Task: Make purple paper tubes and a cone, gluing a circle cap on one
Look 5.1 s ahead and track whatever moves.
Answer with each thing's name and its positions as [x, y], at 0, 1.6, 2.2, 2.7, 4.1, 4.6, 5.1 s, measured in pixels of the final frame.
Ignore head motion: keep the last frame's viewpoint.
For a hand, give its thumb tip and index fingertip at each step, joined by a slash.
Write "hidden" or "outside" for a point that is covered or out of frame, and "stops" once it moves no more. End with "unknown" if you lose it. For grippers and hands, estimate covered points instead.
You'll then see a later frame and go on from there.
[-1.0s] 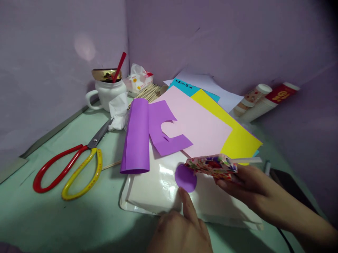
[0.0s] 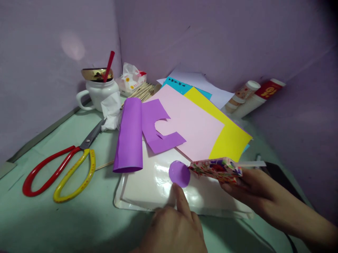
patterned hot glue gun: [219, 170] [217, 183] [219, 184] [221, 185] [205, 167] [204, 168] [202, 172]
left hand: [184, 228]/[186, 212] [182, 160]/[186, 152] [189, 142]/[195, 140] [154, 199]/[173, 193] [156, 204]/[171, 200] [159, 200]/[171, 198] [160, 201]/[172, 197]
right hand: [220, 187]/[208, 175] [223, 199]/[212, 197] unknown

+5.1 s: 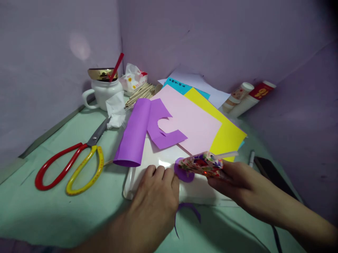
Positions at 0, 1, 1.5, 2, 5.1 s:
patterned hot glue gun: [203, 164] [212, 177] [215, 173] [219, 168] [251, 132]
right hand: [208, 179]/[207, 181] [214, 193]/[215, 197] unknown

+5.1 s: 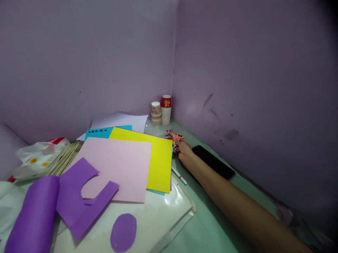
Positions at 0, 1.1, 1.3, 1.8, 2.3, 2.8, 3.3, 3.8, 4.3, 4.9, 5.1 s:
patterned hot glue gun: [175, 139] [178, 150] stops
purple paper tube: [35, 219] [48, 201] [51, 197] [144, 185] [114, 208] [112, 209] [114, 205] [111, 207] [113, 208] [110, 209] [114, 206]
purple paper circle: [124, 233] [124, 233] [124, 233] [124, 233] [125, 239] [124, 240] [125, 238] [127, 237] [129, 235] stops
right hand: [175, 137]/[175, 138] [164, 170]/[163, 158] [137, 192]/[137, 163] [121, 228]/[129, 181] [94, 243]/[109, 192] [95, 247]/[106, 196] [98, 246]/[107, 196] [96, 251]/[105, 199] [101, 252]/[105, 202] outside/[100, 209] outside/[101, 209]

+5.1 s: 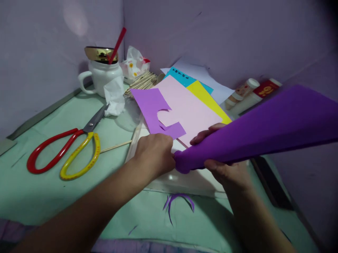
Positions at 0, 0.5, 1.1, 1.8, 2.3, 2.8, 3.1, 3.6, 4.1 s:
purple paper tube: [251, 136] [218, 122] [178, 140] [221, 147] [198, 123] [206, 129] [249, 166] [246, 166] [214, 150]
purple paper circle: [181, 163] [202, 170] [219, 173] [238, 177] [216, 173] [225, 168] [260, 182] [218, 178] [207, 178]
left hand: [172, 154]/[166, 154] [171, 144]/[168, 151] [192, 165]/[181, 148] [220, 165]/[219, 160] [205, 158]/[202, 145] [207, 167]/[203, 131] [254, 189]/[231, 156] [256, 193]/[226, 161] [216, 180]/[210, 151]
right hand: [200, 163]/[211, 131] [225, 178]/[218, 119] [236, 153]/[239, 142] [204, 159]/[196, 158] [230, 160]/[211, 122] [224, 138]/[213, 137] [199, 159]/[199, 165] [195, 164]/[191, 168] [193, 167]/[190, 170]

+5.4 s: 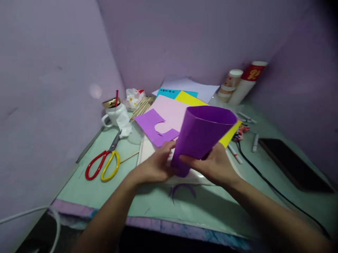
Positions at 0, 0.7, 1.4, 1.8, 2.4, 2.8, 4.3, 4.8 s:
purple paper tube: [198, 139] [207, 142] [215, 136] [211, 134] [210, 137] [209, 145] hidden [174, 134]
purple paper circle: [181, 174] [174, 170] [176, 167] [176, 167] [177, 168] [176, 169] hidden [200, 167]
left hand: [179, 165]/[183, 147] [167, 169]/[167, 170] [170, 164]/[166, 170] [172, 164]/[167, 168] [173, 165]/[167, 166] [171, 166]/[167, 167] [198, 170]/[182, 123] [198, 156]/[181, 140]
right hand: [178, 157]/[180, 144] [176, 169]/[174, 152] [179, 164]/[181, 148] [176, 166]/[176, 151] [176, 163]/[179, 150] [178, 166]/[179, 153] unknown

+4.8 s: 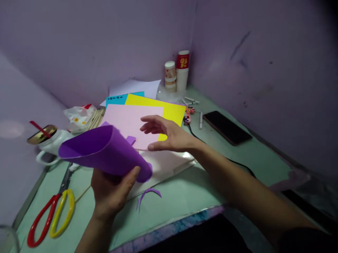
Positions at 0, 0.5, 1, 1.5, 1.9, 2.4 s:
purple paper tube: [108, 153] [104, 151] [108, 149] [102, 151] [114, 146] [141, 142]
purple paper circle: [147, 173] [153, 169] [152, 170] [153, 169] [144, 180] [135, 182]
left hand: [141, 164]/[123, 154] [141, 162]/[127, 147] [142, 161]/[130, 151] [142, 164]/[130, 149] [121, 173]/[118, 160] [131, 197]/[136, 179]
right hand: [147, 154]/[139, 125] [156, 130]/[151, 120] [154, 134]/[148, 126] [154, 153]/[141, 143] [133, 181]/[128, 153] [137, 176]/[128, 166]

